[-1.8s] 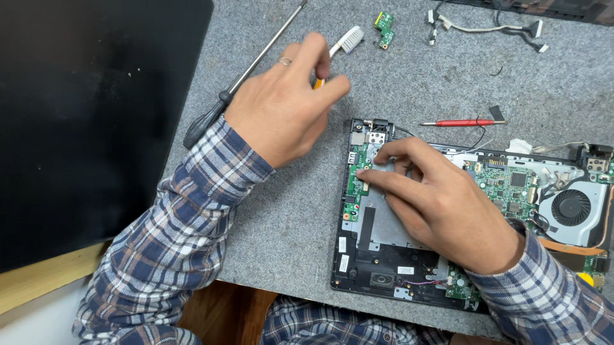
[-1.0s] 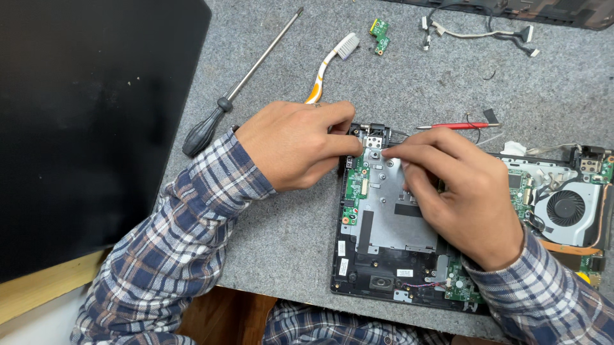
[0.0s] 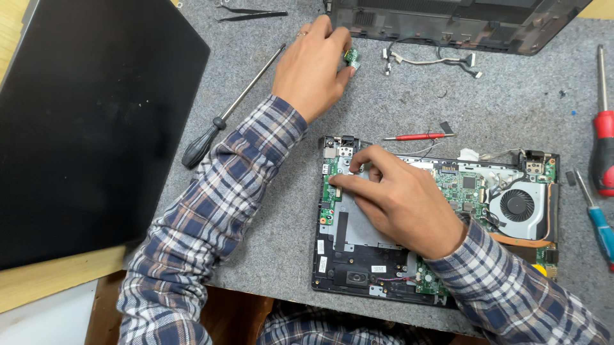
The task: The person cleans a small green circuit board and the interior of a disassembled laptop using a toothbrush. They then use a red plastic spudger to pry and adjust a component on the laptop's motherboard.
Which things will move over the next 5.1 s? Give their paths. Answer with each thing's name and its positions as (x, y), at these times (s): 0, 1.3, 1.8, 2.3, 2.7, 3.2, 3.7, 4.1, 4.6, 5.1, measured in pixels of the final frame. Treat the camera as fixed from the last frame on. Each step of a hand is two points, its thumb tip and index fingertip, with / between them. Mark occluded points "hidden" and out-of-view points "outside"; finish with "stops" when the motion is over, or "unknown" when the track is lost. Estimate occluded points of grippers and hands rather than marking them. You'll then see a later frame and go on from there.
small green circuit board: (351, 58) (349, 119) (330, 120) (338, 137) (340, 148) (338, 157) (342, 162) stops
left hand: (348, 68)/(338, 58) (339, 115)/(349, 106) (336, 127)/(338, 117) (342, 147)/(334, 134) (339, 149)/(324, 144) (335, 150)/(336, 154) (335, 158)/(339, 154) (333, 160)/(338, 154) (333, 155)/(339, 153) (333, 152)/(337, 152)
right hand: (355, 189)/(335, 182) (355, 188)/(336, 177) (356, 187)/(337, 177) (355, 186)/(338, 177) (357, 172)/(350, 156) (356, 169)/(346, 152) (353, 176)/(348, 158) (352, 178)/(342, 155) stops

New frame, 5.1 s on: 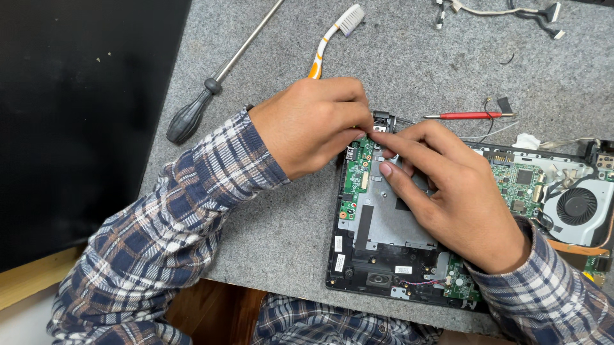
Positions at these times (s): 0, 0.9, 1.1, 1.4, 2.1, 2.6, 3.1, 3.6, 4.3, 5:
white and orange toothbrush: (317, 65) (317, 65) (317, 65) (317, 65) (317, 49) (311, 53) (318, 68) (316, 65) (292, 44) (296, 50)
left hand: (361, 131)/(366, 131) (355, 127)/(363, 126) (355, 129)/(360, 126) (355, 167)/(356, 130) (347, 120)/(344, 109) (300, 106)/(305, 90) (321, 112)/(329, 91) (334, 102)/(330, 77) (340, 101)/(329, 99) (341, 113)/(332, 102)
right hand: (382, 169)/(370, 135) (386, 166)/(372, 136) (388, 165)/(368, 141) (384, 169)/(370, 141) (378, 173)/(369, 147) (369, 191)/(349, 169) (369, 191)/(347, 170) (371, 189)/(349, 167) (367, 188)/(355, 170) (439, 158)/(436, 136)

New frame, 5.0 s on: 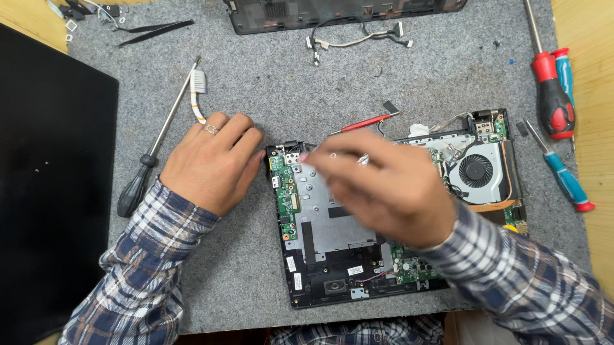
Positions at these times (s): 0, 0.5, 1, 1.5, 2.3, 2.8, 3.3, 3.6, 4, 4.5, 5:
red spudger with metal tips: (364, 124) (365, 123) (323, 141) (297, 152) (258, 120) (206, 96) (215, 103) (199, 76) (222, 86) (219, 127) (258, 158)
left hand: (262, 152)/(252, 145) (261, 153)/(253, 143) (291, 171)/(283, 140) (270, 161)/(269, 145) (255, 136)/(263, 124) (221, 110)/(203, 79) (216, 102)/(209, 99) (201, 72)/(194, 75) (224, 82)/(221, 88) (227, 126)/(214, 125) (263, 158)/(257, 155)
right hand: (325, 169)/(311, 154) (394, 120)/(394, 114) (355, 133)/(364, 133) (337, 145)/(338, 140) (323, 174)/(326, 141) (311, 191)/(287, 168) (310, 203)/(278, 188) (305, 213)/(272, 197) (311, 209)/(280, 195) (310, 195)/(298, 175) (310, 185)/(308, 166)

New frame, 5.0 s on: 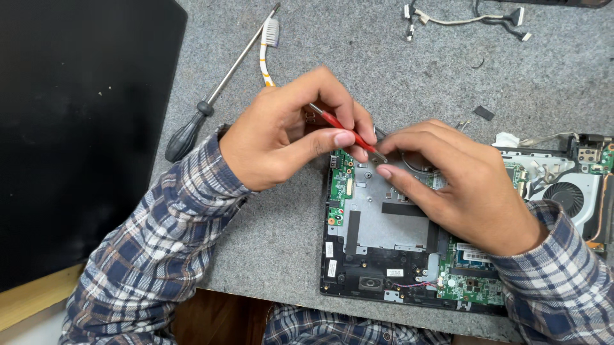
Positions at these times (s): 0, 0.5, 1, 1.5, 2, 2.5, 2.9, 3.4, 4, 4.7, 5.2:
red spudger with metal tips: (345, 131) (348, 138) (351, 143) (358, 146) (356, 151) (338, 139) (341, 149) (344, 157) (354, 163) (365, 169) hidden
left hand: (350, 133)/(343, 127) (354, 141)/(350, 140) (359, 147)/(354, 146) (363, 150)/(365, 144) (363, 156)/(370, 155) (342, 146)/(346, 132) (340, 156)/(352, 147) (348, 161)/(355, 158) (337, 172)/(385, 174) (369, 177)/(360, 170) (370, 170)/(361, 166)
right hand: (379, 173)/(382, 152) (382, 171)/(390, 163) (381, 174)/(390, 166) (383, 174)/(387, 164) (379, 179)/(381, 161) (378, 177)/(367, 153) (377, 178)/(367, 161) (380, 177)/(368, 159) (364, 182)/(370, 169) (354, 176)/(379, 174) (360, 165)/(382, 177)

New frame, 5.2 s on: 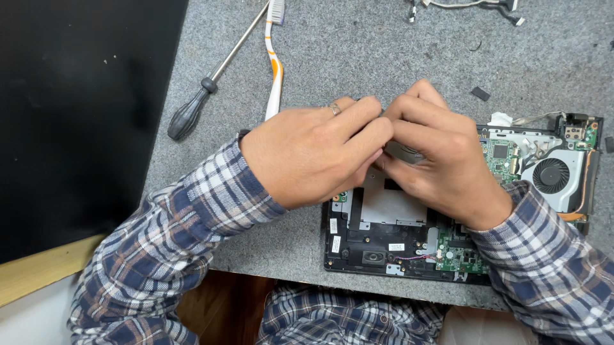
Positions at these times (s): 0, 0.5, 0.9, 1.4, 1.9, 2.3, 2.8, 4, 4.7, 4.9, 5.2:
red spudger with metal tips: hidden hidden hidden hidden hidden (371, 144) (321, 32) (340, 93) (352, 106) stops
left hand: (376, 141)/(367, 137) (380, 148)/(356, 133) (386, 146)/(357, 137) (391, 152)/(357, 141) (392, 142)/(360, 139) (377, 141)/(355, 132) (315, 33)/(308, 49) (332, 80)/(325, 98) (342, 100)/(335, 113) (344, 103)/(339, 114) (346, 103)/(341, 112)
right hand: (365, 138)/(387, 149) (362, 136)/(392, 150) (368, 136)/(389, 154) (365, 143)/(386, 156) (381, 127)/(402, 158) (363, 135)/(377, 146) (379, 123)/(372, 118) (376, 128)/(374, 112) (398, 115)/(395, 109) (394, 115)/(397, 122) (394, 116)/(393, 122)

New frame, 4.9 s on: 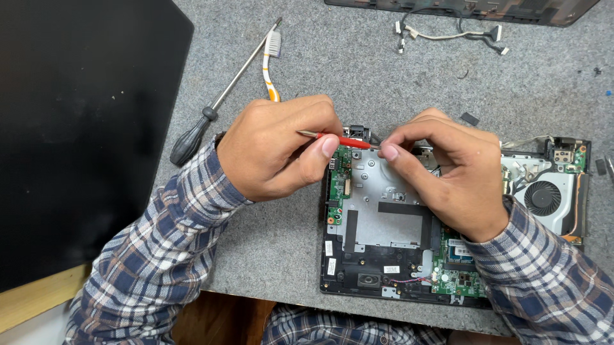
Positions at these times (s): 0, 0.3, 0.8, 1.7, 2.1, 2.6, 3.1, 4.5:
red spudger with metal tips: (342, 140) (342, 141) (341, 140) (343, 140) (345, 143) (345, 146) (310, 164) (324, 205)
left hand: (332, 138)/(329, 145) (333, 138)/(332, 144) (333, 138)/(333, 144) (337, 138)/(330, 143) (344, 144)/(332, 145) (344, 147)/(330, 149) (310, 156)/(297, 168) (326, 209)/(314, 206)
right hand: (384, 144)/(387, 150) (384, 145)/(383, 150) (384, 147)/(376, 148) (379, 147)/(381, 147) (372, 151)/(377, 147) (367, 159)/(366, 147) (368, 160)/(362, 156) (345, 215)/(338, 202)

